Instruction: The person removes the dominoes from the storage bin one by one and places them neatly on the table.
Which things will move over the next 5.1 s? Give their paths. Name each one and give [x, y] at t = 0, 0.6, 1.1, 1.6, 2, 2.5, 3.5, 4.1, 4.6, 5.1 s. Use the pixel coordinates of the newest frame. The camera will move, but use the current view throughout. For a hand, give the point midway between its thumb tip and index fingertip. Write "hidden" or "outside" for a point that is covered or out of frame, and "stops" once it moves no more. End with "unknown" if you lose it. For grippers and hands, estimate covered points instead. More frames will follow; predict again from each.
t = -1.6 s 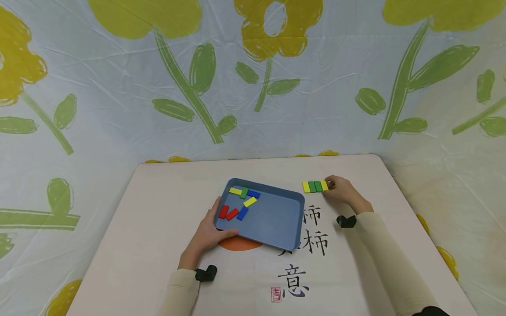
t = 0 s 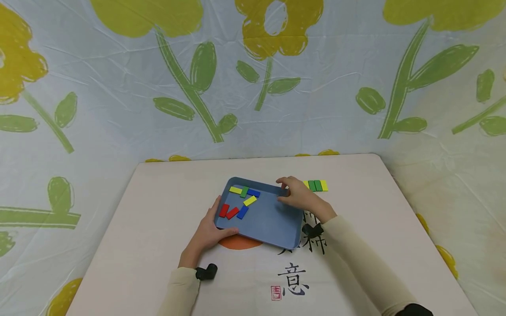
blue domino: [242, 212] [242, 212] [242, 212] [240, 214] [240, 214] [240, 213] [250, 200] [272, 187] [295, 184] [308, 181]
right hand: [277, 191] [252, 213] [245, 214] [241, 215] [239, 215] [239, 215] [250, 202] [274, 189] [297, 186] [309, 183]

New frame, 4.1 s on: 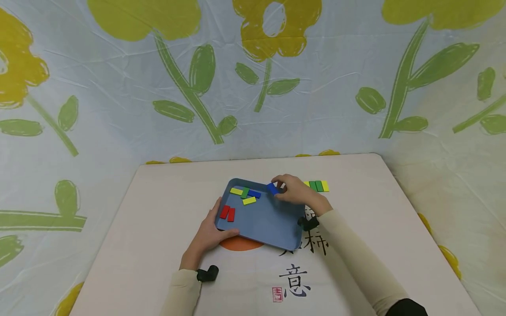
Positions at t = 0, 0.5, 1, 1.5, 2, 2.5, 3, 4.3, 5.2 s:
blue domino: [272, 189] [296, 185] [309, 182] [320, 182] [327, 183] [331, 184] stops
right hand: [274, 190] [298, 187] [310, 183] [322, 183] [329, 185] [333, 186] [333, 186] [271, 189] [253, 203]

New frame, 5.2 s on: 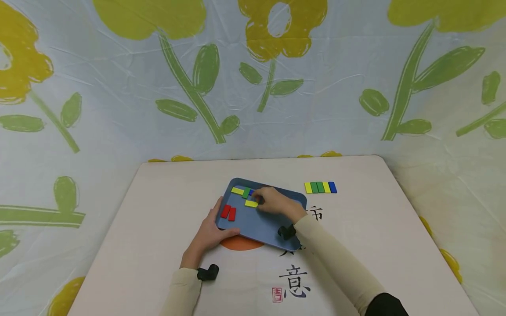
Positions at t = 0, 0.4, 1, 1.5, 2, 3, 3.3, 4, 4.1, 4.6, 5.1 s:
yellow domino: [251, 204] [251, 208] [251, 209] [255, 206] [271, 191] [311, 181] [320, 184] [338, 186] stops
right hand: [254, 203] [252, 208] [250, 211] [255, 207] [272, 193] [312, 183] [322, 185] [339, 188] stops

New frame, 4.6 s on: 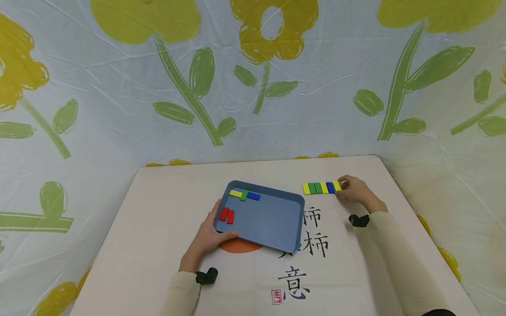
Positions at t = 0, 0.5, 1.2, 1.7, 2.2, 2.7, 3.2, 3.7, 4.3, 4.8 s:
blue domino: [254, 196] [254, 196] [254, 196] [254, 196] [254, 196] [252, 195] [253, 209] stops
right hand: [339, 188] [339, 189] [321, 178] [287, 185] [266, 195] [255, 202] [254, 209] stops

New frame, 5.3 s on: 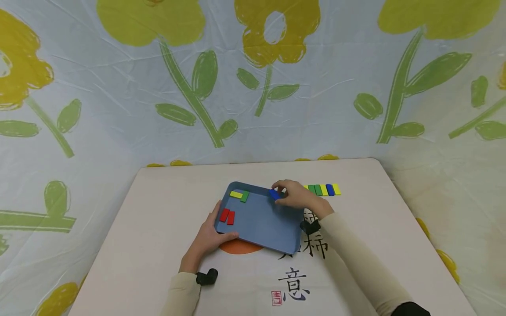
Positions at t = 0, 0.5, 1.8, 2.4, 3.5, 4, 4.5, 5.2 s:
blue domino: [274, 195] [306, 184] [343, 188] stops
right hand: [274, 196] [307, 187] [344, 190] [344, 190] [293, 180] [254, 199] [237, 218] [233, 218]

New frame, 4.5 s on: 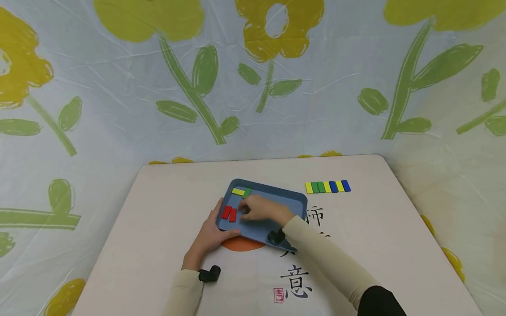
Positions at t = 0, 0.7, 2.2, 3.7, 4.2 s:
red domino: [232, 215] [236, 214] [240, 215] [315, 179] [337, 180]
right hand: [239, 216] [235, 215] [238, 217] [316, 182] [337, 182]

